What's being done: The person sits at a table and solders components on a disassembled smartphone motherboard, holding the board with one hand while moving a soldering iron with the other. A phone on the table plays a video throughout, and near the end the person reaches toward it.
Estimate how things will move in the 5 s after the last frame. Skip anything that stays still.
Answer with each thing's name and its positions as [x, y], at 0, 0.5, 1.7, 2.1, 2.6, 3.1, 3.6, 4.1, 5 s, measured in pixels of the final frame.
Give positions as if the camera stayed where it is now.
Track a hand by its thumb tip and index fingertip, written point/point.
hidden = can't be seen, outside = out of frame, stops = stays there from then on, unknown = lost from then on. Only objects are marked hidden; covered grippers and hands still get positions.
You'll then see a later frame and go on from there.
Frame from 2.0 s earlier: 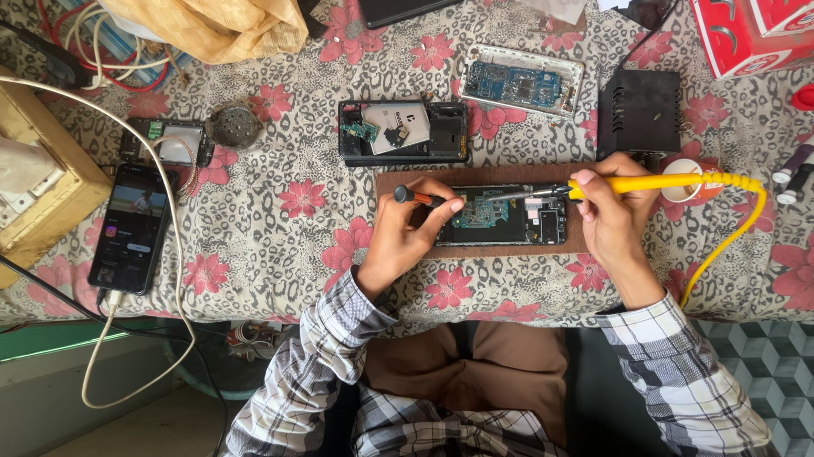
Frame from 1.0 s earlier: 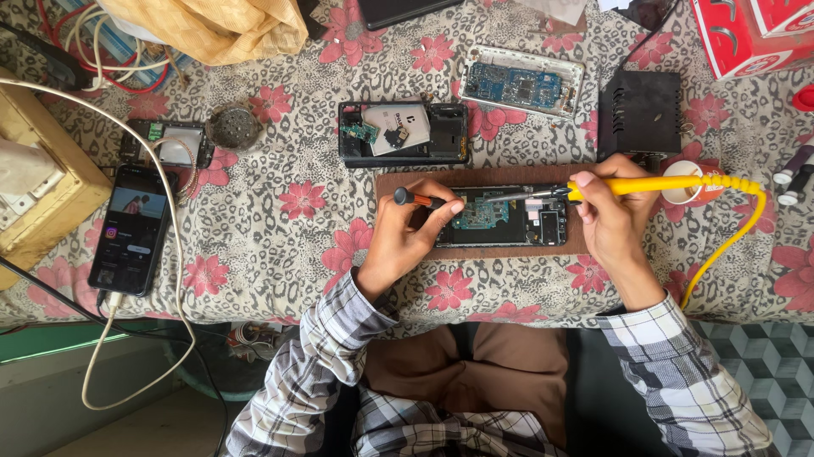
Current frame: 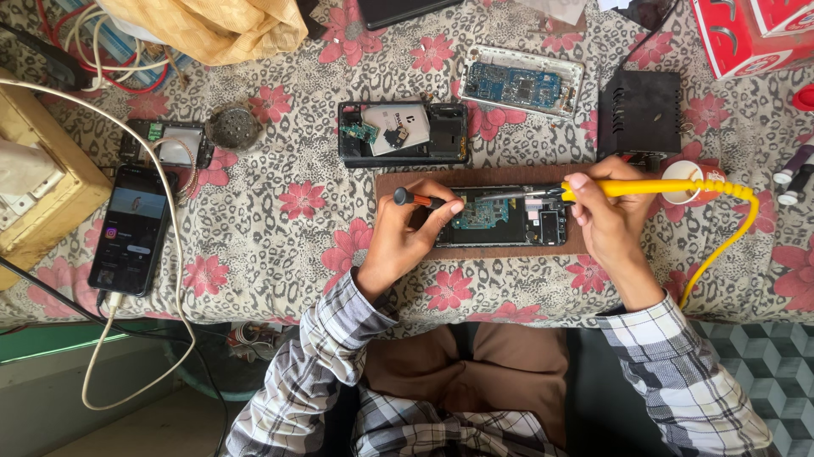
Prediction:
yellow soldering iron: [608, 189] [617, 185] [614, 163] [623, 169] [622, 175] [617, 177] stops
right hand: [577, 176]/[584, 189] [591, 172]/[599, 184] [620, 161]/[598, 146] [625, 156]/[606, 167] [618, 159]/[620, 169] [610, 162]/[614, 172] [603, 163]/[609, 172] stops

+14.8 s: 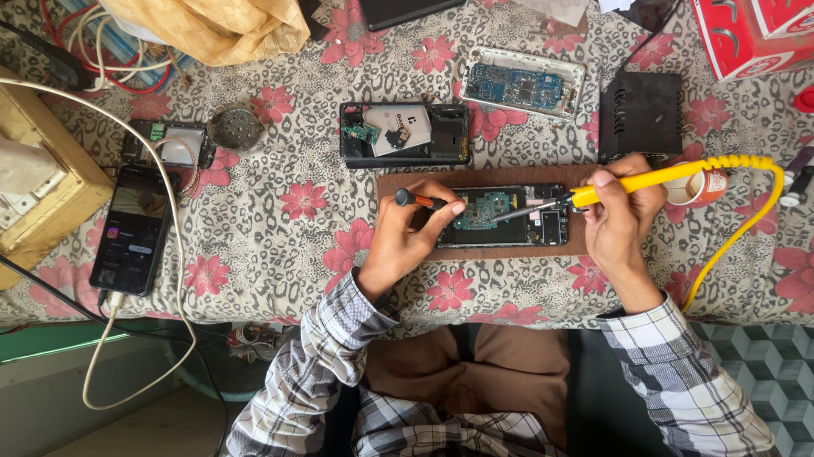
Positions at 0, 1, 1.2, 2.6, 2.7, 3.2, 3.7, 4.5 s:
right hand: [601, 174]/[606, 183] [603, 171]/[607, 177] [603, 172]/[607, 177] [592, 173]/[596, 179] [594, 173]/[599, 178] [590, 176]/[593, 181] [587, 178]/[589, 184] [583, 182]/[585, 184]

